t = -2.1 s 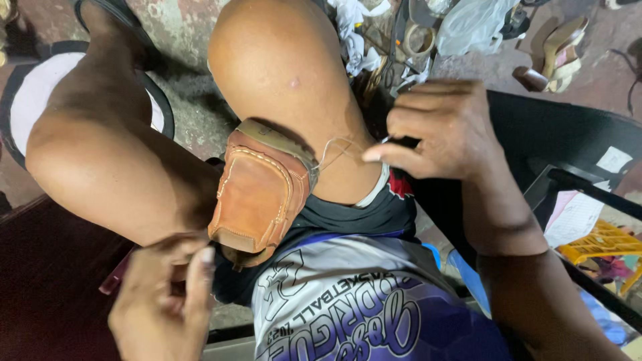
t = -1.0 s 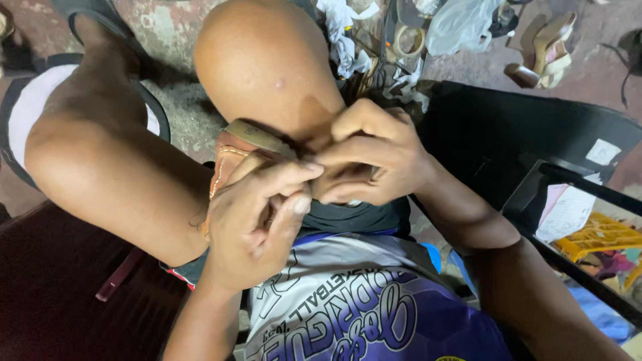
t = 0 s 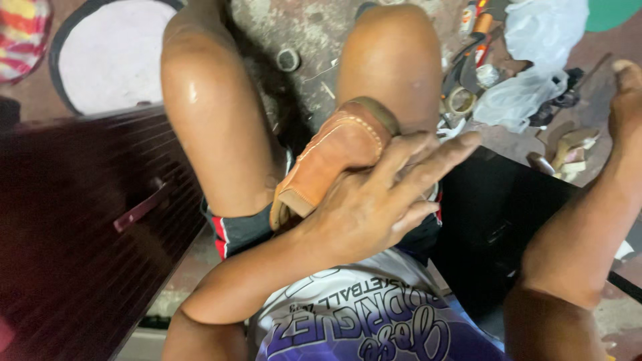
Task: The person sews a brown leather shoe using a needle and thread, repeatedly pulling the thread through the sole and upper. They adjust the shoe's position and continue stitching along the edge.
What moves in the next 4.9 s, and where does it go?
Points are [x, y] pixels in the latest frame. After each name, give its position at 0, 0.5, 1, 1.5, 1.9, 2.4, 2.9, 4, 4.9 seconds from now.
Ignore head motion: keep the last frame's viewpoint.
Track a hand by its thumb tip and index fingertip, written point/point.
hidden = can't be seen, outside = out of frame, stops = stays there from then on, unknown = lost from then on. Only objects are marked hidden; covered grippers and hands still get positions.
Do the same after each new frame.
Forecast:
brown leather shoe: [331, 158] [331, 152] [339, 167] [355, 155] [351, 151] [336, 163] [305, 164] [313, 161] [342, 150]
stitching awl needle: hidden [422, 189] [423, 147] [428, 142] [425, 140] [422, 155] hidden [368, 175] [426, 158]
thin sewing thread: hidden hidden hidden hidden [272, 206] [391, 156] hidden [400, 94] [417, 87]
left hand: [428, 212]/[452, 154] [421, 196]/[447, 143] [291, 201]/[276, 172] [200, 241]/[199, 274] [239, 237]/[242, 222] [307, 208]/[294, 217] [296, 198]/[288, 220] [309, 210]/[301, 217] [291, 177]/[337, 133]
right hand: [622, 56]/[616, 58] [431, 174]/[434, 157] [377, 155]/[402, 111] [396, 148]/[421, 110] [386, 146]/[412, 107] [375, 166]/[400, 118] [352, 199]/[385, 103] [349, 149]/[365, 152] [401, 147]/[408, 150]

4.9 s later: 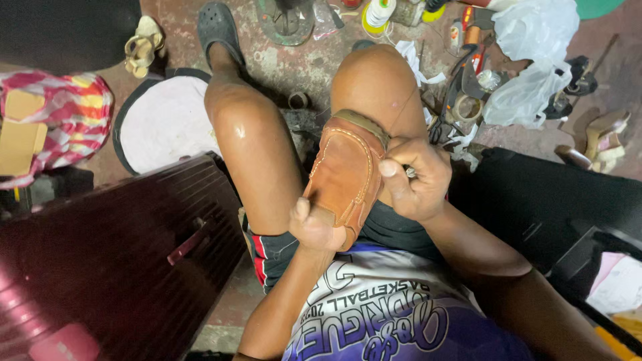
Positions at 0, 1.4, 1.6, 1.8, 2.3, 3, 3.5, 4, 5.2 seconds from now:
brown leather shoe: [346, 175] [321, 196] [320, 196] [320, 195] [325, 194] [329, 197] [331, 193] [335, 186] [338, 183]
stitching awl needle: [409, 172] [389, 183] [389, 183] [384, 179] [375, 174] [378, 175] [381, 171] [394, 169] [388, 167]
left hand: [298, 203]/[338, 161] [251, 200]/[309, 168] [249, 200]/[309, 167] [249, 200]/[308, 166] [260, 204]/[301, 168] [265, 203]/[305, 172] [266, 209]/[314, 175] [264, 209]/[320, 176] [286, 198]/[324, 175]
right hand: [385, 166]/[393, 168] [399, 181]/[383, 168] [399, 181]/[381, 167] [404, 184]/[381, 168] [411, 189]/[383, 165] [400, 176]/[395, 170] [389, 177]/[399, 169] [403, 176]/[404, 164] [393, 171]/[400, 165]

